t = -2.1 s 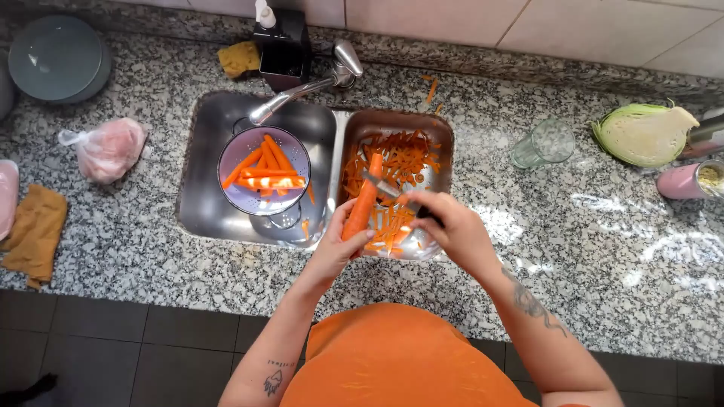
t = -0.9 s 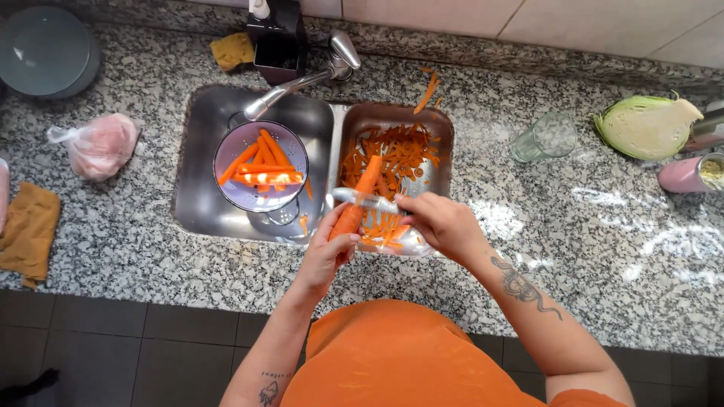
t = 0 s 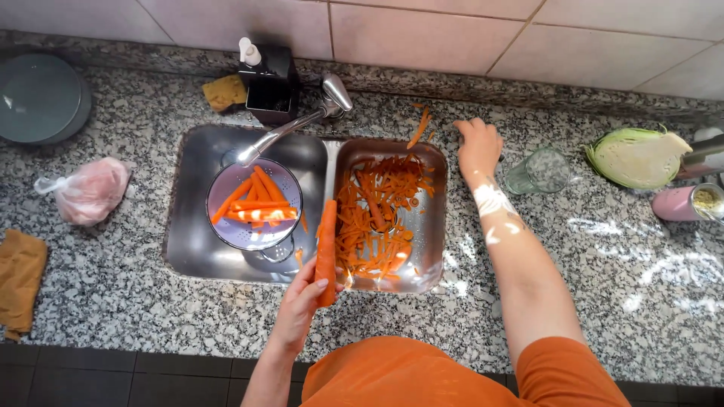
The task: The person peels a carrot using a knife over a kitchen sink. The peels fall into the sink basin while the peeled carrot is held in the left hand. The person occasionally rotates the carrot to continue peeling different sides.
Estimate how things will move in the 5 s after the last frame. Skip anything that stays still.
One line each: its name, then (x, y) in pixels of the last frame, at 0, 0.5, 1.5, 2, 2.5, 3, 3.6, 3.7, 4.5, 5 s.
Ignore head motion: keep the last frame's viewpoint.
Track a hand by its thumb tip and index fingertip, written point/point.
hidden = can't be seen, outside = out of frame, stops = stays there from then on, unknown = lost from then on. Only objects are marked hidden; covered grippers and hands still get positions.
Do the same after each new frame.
thick carrot: (326, 251) (358, 245) (350, 258) (350, 261) (345, 254) (351, 254) stops
black-handled knife: (371, 263) (370, 272) (370, 274) (372, 273) (409, 210) (410, 201) (412, 199) (414, 193) (373, 269) (406, 214)
left hand: (326, 280)/(330, 255) (360, 284)/(351, 254) (357, 303)/(343, 267) (360, 306)/(352, 265) (349, 296)/(344, 259) (350, 299)/(346, 258) (351, 303)/(350, 265) (354, 301)/(345, 261) (351, 293)/(348, 264) (339, 286)/(344, 262)
right hand: (475, 140)/(457, 123) (400, 286)/(387, 270) (408, 285)/(389, 273) (407, 290)/(390, 276) (430, 237)/(427, 220) (429, 224)/(429, 210) (431, 222)/(432, 207) (434, 219)/(434, 202) (411, 286)/(395, 270) (429, 240)/(427, 223)

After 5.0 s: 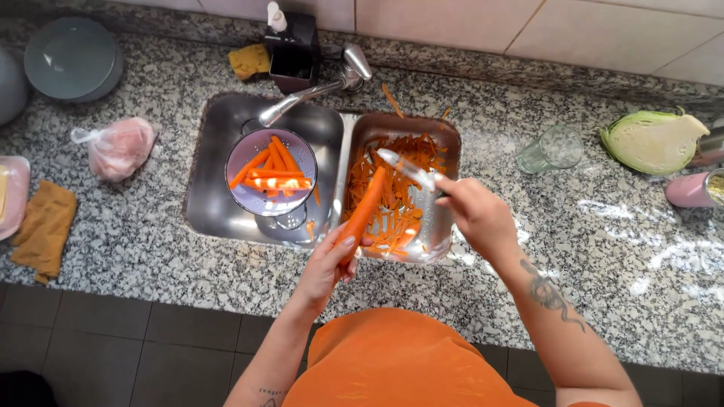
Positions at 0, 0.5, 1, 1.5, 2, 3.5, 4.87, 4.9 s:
thick carrot: (363, 211) (362, 219) (361, 210) (366, 218) (344, 218) (357, 229) (367, 216) (370, 216)
black-handled knife: (417, 175) (418, 170) (385, 221) (436, 168) (393, 208) (363, 259) (421, 214) (418, 215)
plastic bag of pink meat: (120, 148) (120, 148) (120, 148) (120, 148) (120, 148) (89, 153) (132, 145) (132, 145)
left hand: (350, 238)/(356, 220) (344, 243)/(355, 222) (341, 235)/(354, 216) (366, 252)/(354, 217) (300, 211)/(341, 207) (48, 136)/(82, 128) (367, 241)/(363, 222) (369, 240)/(365, 222)
right hand: (439, 200)/(438, 184) (440, 191)/(437, 176) (420, 232)/(403, 219) (438, 184)/(428, 174) (398, 214)/(383, 209) (353, 216)/(357, 224) (432, 242)/(433, 209) (431, 247)/(430, 215)

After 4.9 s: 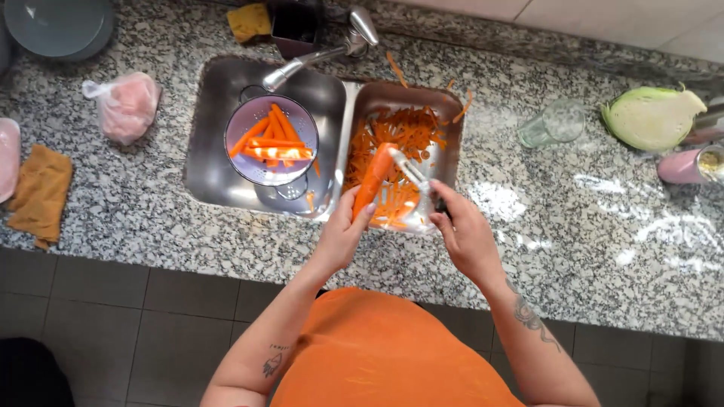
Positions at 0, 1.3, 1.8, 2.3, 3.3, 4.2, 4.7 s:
black-handled knife: (421, 182) (394, 196) (407, 172) (427, 137) (393, 182) (405, 155) (439, 125)
left hand: (373, 205)/(368, 189) (361, 201)/(366, 187) stops
right hand: (432, 213)/(433, 181) (417, 212)/(411, 196) (430, 194)/(422, 178) (442, 156)/(442, 147) (418, 195)/(410, 180) (431, 173)/(424, 160) (457, 149)/(459, 136)

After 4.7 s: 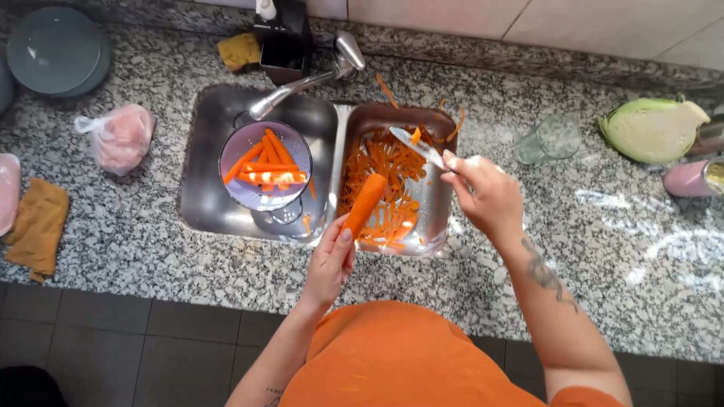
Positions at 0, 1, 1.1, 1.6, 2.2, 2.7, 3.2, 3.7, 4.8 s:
thick carrot: (361, 211) (357, 222) (356, 227) (358, 220) (356, 223) (359, 221) (361, 224) (357, 225) (359, 230)
black-handled knife: (428, 153) (418, 165) (393, 194) (404, 182) (376, 223) (401, 184) (418, 170) (407, 178) (421, 163)
right hand: (446, 176)/(448, 163) (438, 188)/(438, 177) (419, 216)/(410, 200) (422, 203)/(420, 188) (403, 239)/(392, 221) (427, 206)/(417, 191) (435, 194)/(433, 179) (428, 203)/(422, 187) (441, 188)/(440, 171)

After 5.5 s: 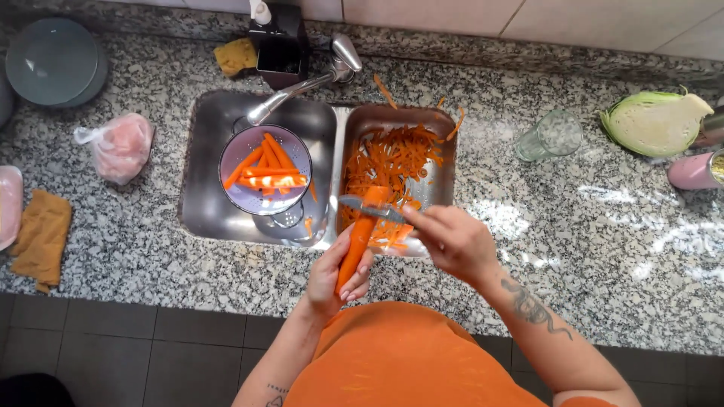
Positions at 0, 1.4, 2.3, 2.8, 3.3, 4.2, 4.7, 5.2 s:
thick carrot: (361, 235) (362, 177) (258, 165) stops
black-handled knife: (386, 213) (441, 210) (439, 176) (439, 195) (452, 178) (435, 221) (423, 227) (421, 170)
slender tapered carrot: hidden hidden hidden hidden (407, 163) (372, 179) (386, 196) (388, 207)
left hand: (347, 239)/(367, 217) (354, 177)/(380, 171) (307, 187)/(303, 185) (393, 187)/(395, 187) (417, 179)/(406, 174) (359, 178)/(350, 172) (361, 206)/(354, 189) (379, 225)/(372, 219)
right hand: (415, 230)/(404, 213) (428, 199)/(428, 204) (445, 200)/(449, 187) (451, 216)/(453, 202) (453, 194)/(450, 189) (432, 198)/(427, 204) (431, 193)/(415, 206) (421, 177)/(421, 212)

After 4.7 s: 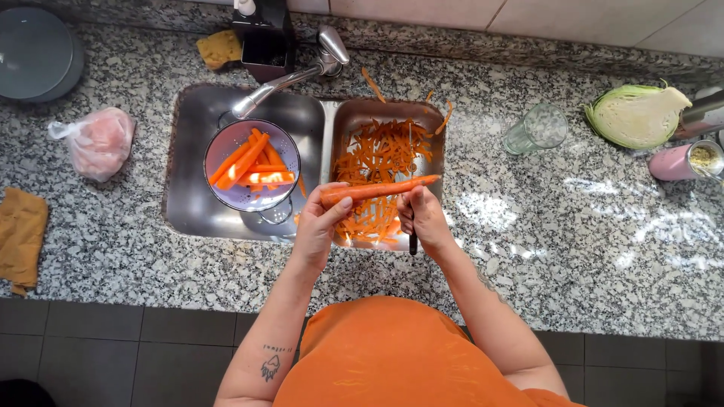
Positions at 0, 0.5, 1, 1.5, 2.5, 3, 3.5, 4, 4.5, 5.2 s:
black-handled knife: (413, 220) (410, 163) (372, 214) (424, 144) (374, 220) (409, 156) (407, 147) (400, 206) (417, 159) (480, 159)
slender tapered carrot: (376, 190) (377, 200) (356, 197) (338, 211) (360, 193) (345, 198) (351, 211) (366, 206) (351, 203) (430, 172)
left hand: (350, 200)/(343, 183) (369, 219)/(361, 213) (368, 227)/(354, 193) (346, 241)/(341, 199) (366, 228)/(358, 188) (354, 232)/(343, 196) (354, 243)/(357, 198) (368, 232)/(372, 195) (343, 223)/(351, 201) (357, 231)/(381, 188)
right hand: (421, 186)/(405, 200) (410, 171)/(411, 205) (395, 233)/(389, 205) (441, 167)/(439, 152) (400, 236)/(391, 217) (429, 179)/(428, 171) (431, 168)/(425, 152) (415, 227)/(410, 206) (439, 183)/(433, 165) (439, 174)/(432, 166)

